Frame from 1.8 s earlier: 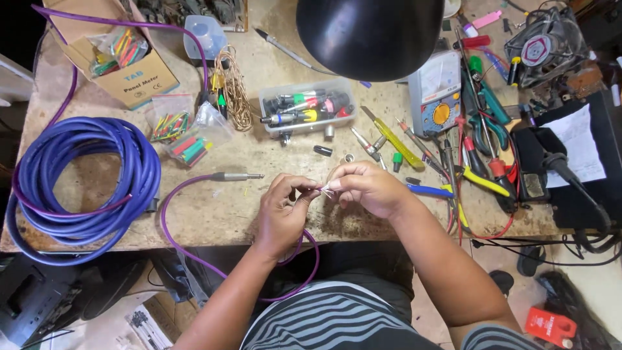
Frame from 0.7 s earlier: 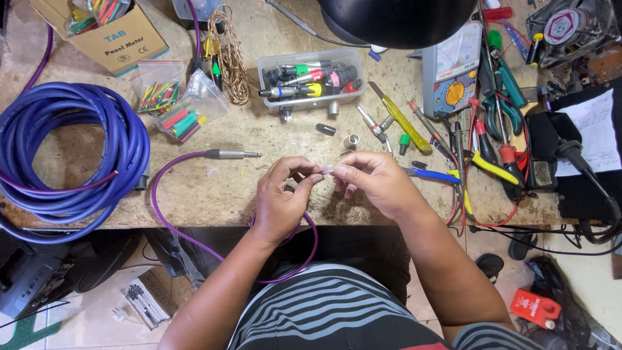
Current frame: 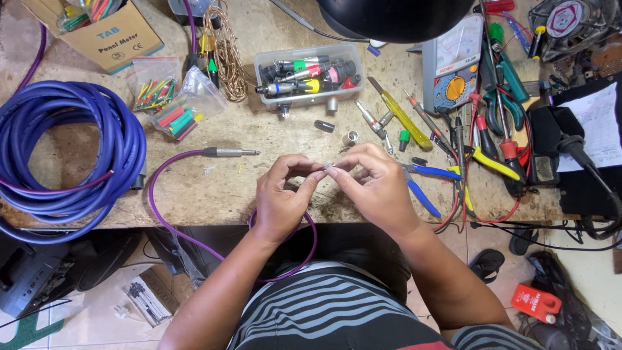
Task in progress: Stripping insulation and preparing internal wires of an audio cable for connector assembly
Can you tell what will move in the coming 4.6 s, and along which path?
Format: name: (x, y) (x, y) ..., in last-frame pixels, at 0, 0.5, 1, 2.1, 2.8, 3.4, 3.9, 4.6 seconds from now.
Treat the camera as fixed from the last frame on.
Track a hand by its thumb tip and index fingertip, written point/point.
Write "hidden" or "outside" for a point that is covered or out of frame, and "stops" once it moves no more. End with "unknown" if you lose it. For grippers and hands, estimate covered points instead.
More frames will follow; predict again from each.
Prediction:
left hand: (324, 171)/(313, 164) (322, 171)/(311, 162) (322, 172)/(311, 168) (321, 170)/(311, 166) (323, 176)/(318, 174) (323, 175)/(316, 167) (325, 178)/(317, 163) (336, 182)/(331, 158)
right hand: (331, 170)/(334, 163) (332, 167)/(331, 155) (330, 169)/(329, 164) (335, 178)/(332, 175) (336, 177)/(334, 179) (347, 172)/(336, 168) (353, 173)/(345, 164) (345, 179)/(343, 177)

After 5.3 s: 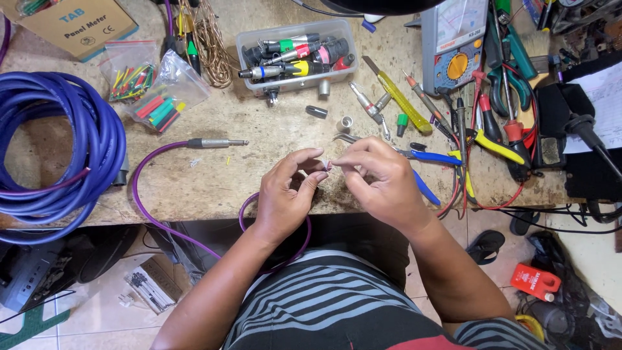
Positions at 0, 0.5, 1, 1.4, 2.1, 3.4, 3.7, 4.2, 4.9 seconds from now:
left hand: (326, 172)/(322, 150) (321, 172)/(316, 146) (321, 172)/(322, 148) (319, 171)/(316, 147) (317, 169)/(312, 145) (329, 192)/(331, 166) (329, 189)/(332, 168) (327, 189)/(333, 172) (327, 190)/(337, 168)
right hand: (345, 167)/(334, 162) (335, 168)/(328, 159) (342, 176)/(324, 166) (343, 176)/(327, 166) (337, 190)/(326, 180) (334, 184)/(333, 185) (328, 173)/(323, 168) (341, 184)/(327, 174) (331, 183)/(327, 180)

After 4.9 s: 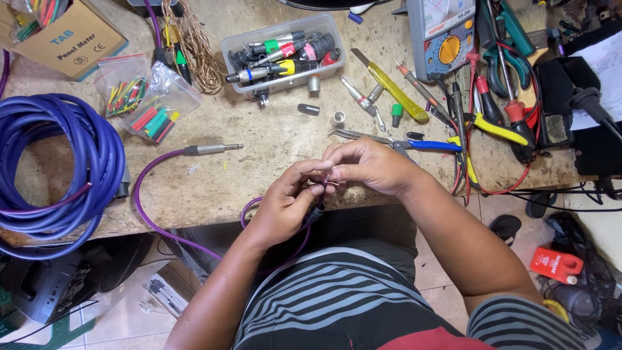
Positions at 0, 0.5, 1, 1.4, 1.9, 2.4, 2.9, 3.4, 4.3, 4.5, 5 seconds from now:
left hand: (322, 187)/(330, 164) (317, 182)/(326, 167) (317, 181)/(324, 167) (317, 182)/(325, 167) (320, 184)/(328, 169) (316, 186)/(323, 164) (314, 180)/(311, 156) (311, 177)/(307, 159) (314, 183)/(316, 163) (318, 180)/(318, 168) (320, 192)/(321, 189)
right hand: (326, 179)/(322, 177) (328, 171)/(328, 172) (330, 178)/(320, 170) (326, 176)/(323, 174) (325, 179)/(324, 177) (331, 168)/(328, 168) (326, 181)/(328, 171) (319, 183)/(320, 180) (321, 177)/(319, 178) (319, 180)/(318, 184) (323, 191)/(320, 194)

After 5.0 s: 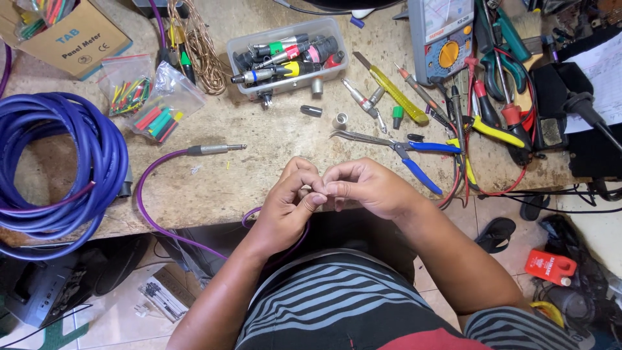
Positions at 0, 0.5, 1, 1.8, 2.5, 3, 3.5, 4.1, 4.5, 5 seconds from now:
blue-handled flush cutters: (419, 157) (419, 157) (419, 157) (419, 157) (450, 124) (364, 184) (353, 193) stops
left hand: (324, 191)/(325, 189) (326, 190)/(322, 186) (310, 193)/(303, 187) (305, 190)/(300, 185) (312, 173)/(305, 169) (318, 179)/(311, 176) (323, 182)/(318, 182) stops
right hand: (326, 191)/(323, 194) (325, 185)/(324, 189) (349, 158)/(340, 138) (354, 159)/(347, 155) (475, 134)/(470, 121) (359, 206)/(349, 163) (353, 204)/(333, 178) (355, 205)/(334, 183) stops

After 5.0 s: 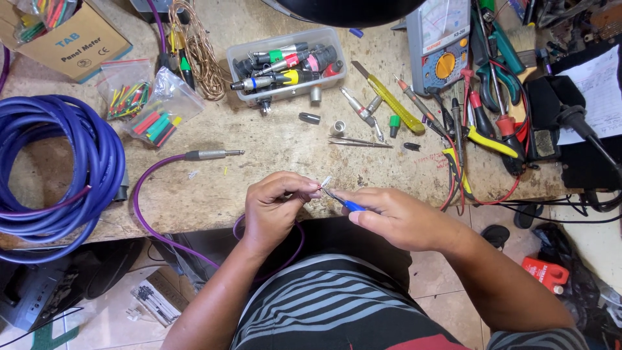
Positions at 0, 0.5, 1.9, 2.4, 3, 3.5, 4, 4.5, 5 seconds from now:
blue-handled flush cutters: (349, 203) (348, 202) (347, 200) (346, 203) (345, 204) (346, 206) (363, 181) (377, 165) (377, 165)
left hand: (320, 190)/(314, 190) (322, 191)/(316, 191) (317, 193)/(311, 190) (315, 193)/(308, 190) (315, 197)/(310, 193) (317, 196)/(312, 191) (306, 189)/(301, 177) (304, 187)/(298, 173) (303, 192)/(298, 171)
right hand: (349, 214)/(329, 194) (349, 211)/(328, 189) (340, 201)/(331, 204) (340, 202)/(339, 221) (335, 209)/(327, 207) (341, 207)/(342, 224) (357, 192)/(358, 167) (309, 199)/(306, 186) (313, 181)/(313, 187)

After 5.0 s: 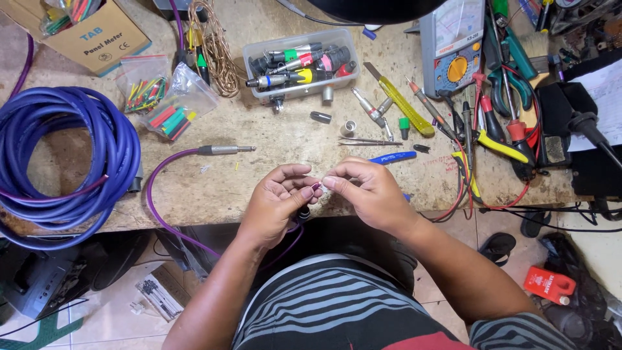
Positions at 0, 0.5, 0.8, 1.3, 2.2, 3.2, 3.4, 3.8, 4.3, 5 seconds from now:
thin purple audio cable with jack plug: (196, 244) (195, 244) (194, 244) (195, 243) (200, 244) (222, 273) (221, 275) (215, 275) (177, 242) (176, 235)
tiny yellow heat-shrink sleeve: (236, 165) (236, 165) (236, 165) (236, 165) (236, 165) (236, 165) (239, 167) (261, 148) (292, 121) (288, 122)
left hand: (314, 190)/(309, 169) (305, 183)/(300, 169) (311, 185)/(306, 172) (315, 189)/(297, 161) (301, 176)/(284, 160) (198, 190)/(194, 188) (194, 188)/(186, 184) (201, 167)/(201, 161) (263, 124)/(270, 117) (267, 128)/(274, 122)
right hand: (326, 179)/(325, 185) (322, 182)/(321, 162) (323, 171)/(321, 174) (332, 182)/(327, 163) (344, 151)/(337, 166) (298, 185)/(295, 176) (243, 168)/(241, 165) (242, 164)/(240, 156) (293, 125)/(296, 109) (291, 126)/(293, 103)

